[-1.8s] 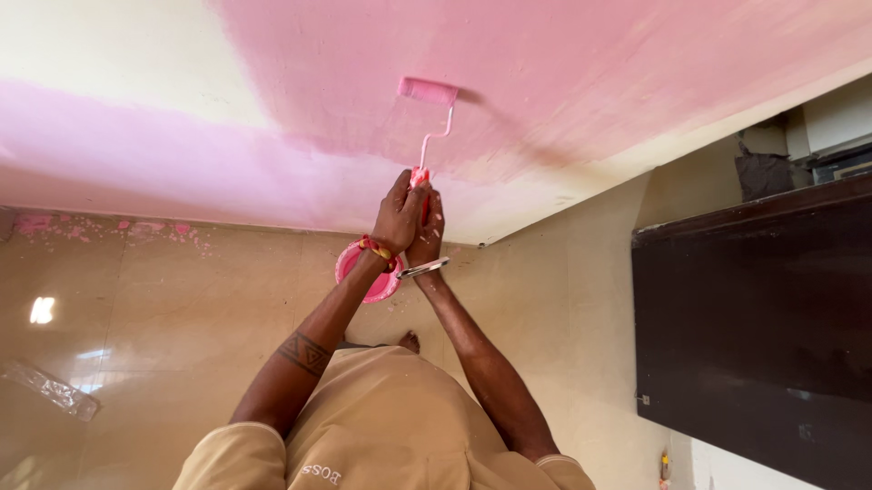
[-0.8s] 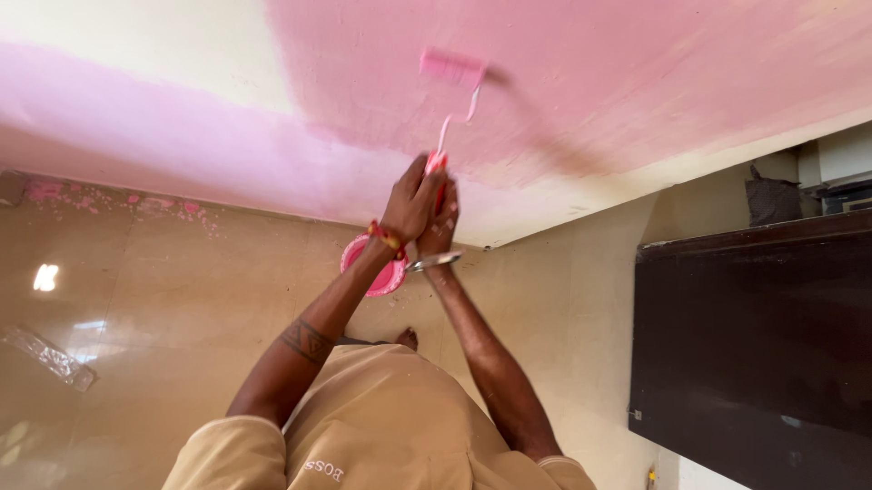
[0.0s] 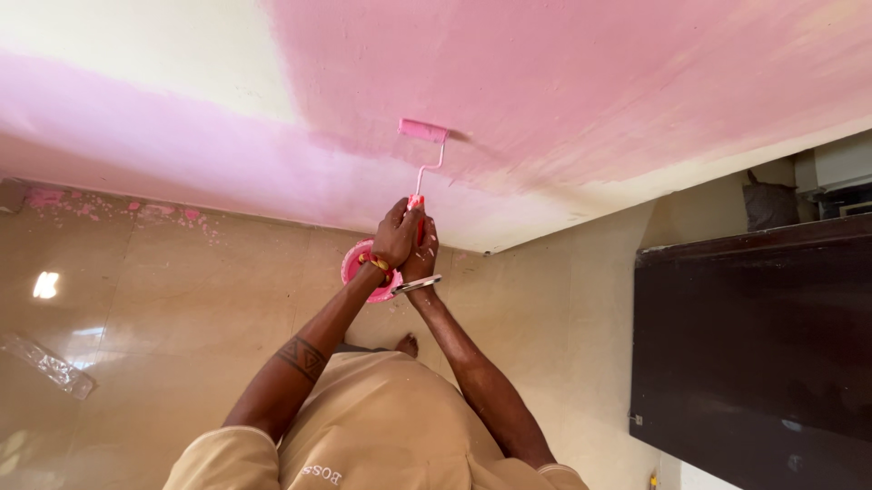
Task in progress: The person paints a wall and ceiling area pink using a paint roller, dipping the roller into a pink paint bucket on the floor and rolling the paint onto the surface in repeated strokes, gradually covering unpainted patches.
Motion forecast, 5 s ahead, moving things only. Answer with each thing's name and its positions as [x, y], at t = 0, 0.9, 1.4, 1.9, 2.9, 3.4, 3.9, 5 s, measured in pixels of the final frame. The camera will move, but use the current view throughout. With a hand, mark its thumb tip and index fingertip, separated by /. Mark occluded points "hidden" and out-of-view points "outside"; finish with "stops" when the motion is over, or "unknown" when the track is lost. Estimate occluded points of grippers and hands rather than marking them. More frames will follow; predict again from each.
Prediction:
small pink paint roller with red handle: [421, 171] [422, 168] [481, 28] [418, 149] [439, 41] [394, 141] [410, 8] [366, 74]
left hand: [427, 183]/[426, 187] [425, 177]/[426, 172] [446, 121]/[452, 114] [418, 169]/[424, 172] [406, 120]/[416, 113] [391, 157]/[399, 154] [383, 87]/[396, 90] [347, 127]/[358, 130]
right hand: [418, 204]/[418, 199] [417, 196]/[418, 186] [451, 153]/[451, 126] [415, 196]/[414, 182] [403, 144]/[409, 133] [384, 181]/[397, 163] [389, 127]/[404, 105] [344, 161]/[362, 135]

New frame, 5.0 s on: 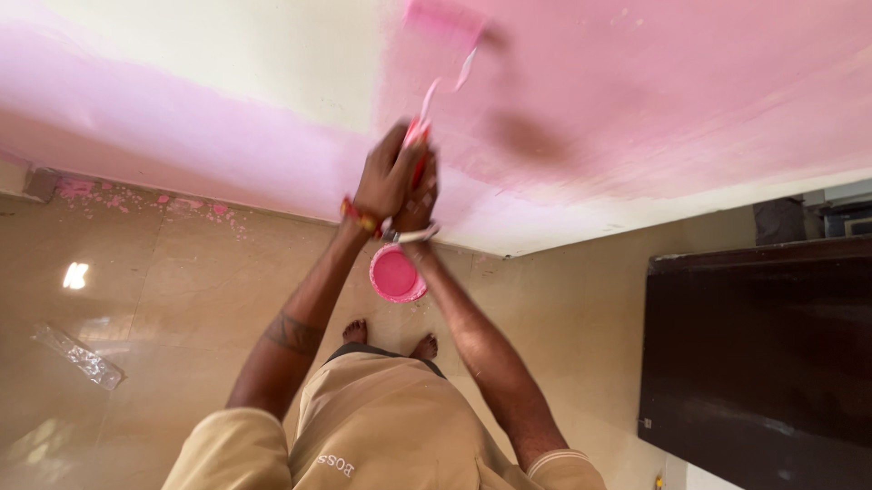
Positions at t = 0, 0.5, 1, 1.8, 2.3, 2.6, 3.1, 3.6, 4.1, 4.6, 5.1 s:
small pink paint roller with red handle: [433, 87] [448, 38] [408, 131] [428, 71] [423, 108] [427, 72] [400, 175] [405, 144] [394, 156] [381, 184] [388, 158]
left hand: [417, 139]/[424, 141] [418, 117]/[424, 119] [407, 153]/[411, 158] [414, 133]/[422, 134] [415, 162]/[420, 169] [412, 154]/[418, 158] [399, 201]/[403, 204] [394, 194]/[396, 200] [386, 190]/[391, 195] [380, 197]/[385, 206] [380, 198]/[383, 205]
right hand: [403, 169]/[419, 144] [399, 148]/[411, 132] [392, 179]/[406, 158] [407, 163]/[421, 136] [410, 178]/[419, 160] [407, 174]/[413, 153] [386, 214]/[388, 207] [383, 207]/[385, 197] [376, 200]/[381, 187] [377, 205]/[372, 208] [373, 207]/[372, 201]

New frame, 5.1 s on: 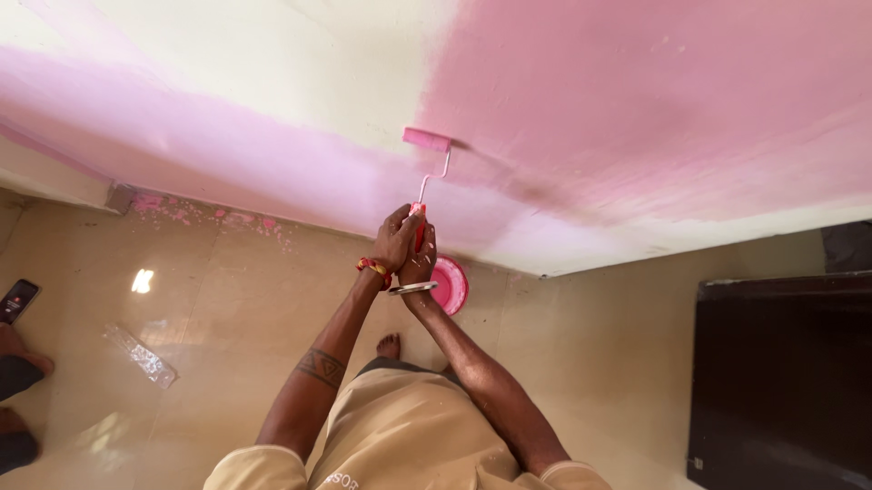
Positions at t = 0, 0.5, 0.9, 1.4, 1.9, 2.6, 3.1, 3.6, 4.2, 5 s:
small pink paint roller with red handle: [426, 178] [441, 162] [432, 205] [441, 196] [458, 177] [466, 185] [457, 203] [452, 217] [474, 197] [458, 217]
left hand: [418, 216]/[420, 223] [424, 213]/[424, 223] [431, 220]/[432, 236] [437, 221]/[437, 234] [442, 222]/[445, 229] [451, 228]/[450, 237] [453, 225]/[451, 238] [459, 229]/[455, 246] [467, 230]/[465, 239] [464, 229]/[459, 247]
right hand: [410, 225]/[409, 219] [409, 224]/[411, 219] [425, 229]/[419, 233] [431, 234]/[428, 232] [430, 236]/[431, 227] [440, 240]/[440, 234] [446, 238]/[442, 239] [452, 240]/[444, 243] [459, 242]/[454, 239] [461, 240]/[449, 244]

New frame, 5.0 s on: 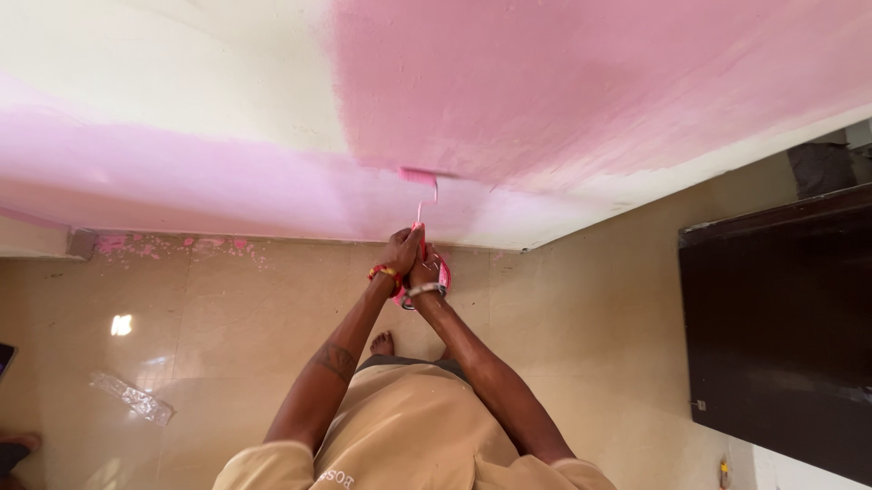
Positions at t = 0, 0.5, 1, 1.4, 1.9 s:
small pink paint roller with red handle: [420, 206] [455, 169] [435, 197] [450, 191] [460, 186]
left hand: [428, 217]/[427, 235] [441, 218]/[441, 223] [443, 216]/[439, 226] [451, 216]/[448, 228] [454, 220]/[453, 230]
right hand: [427, 229]/[417, 234] [439, 234]/[431, 228] [438, 231]/[429, 233] [442, 231]/[436, 232] [450, 234]/[445, 231]

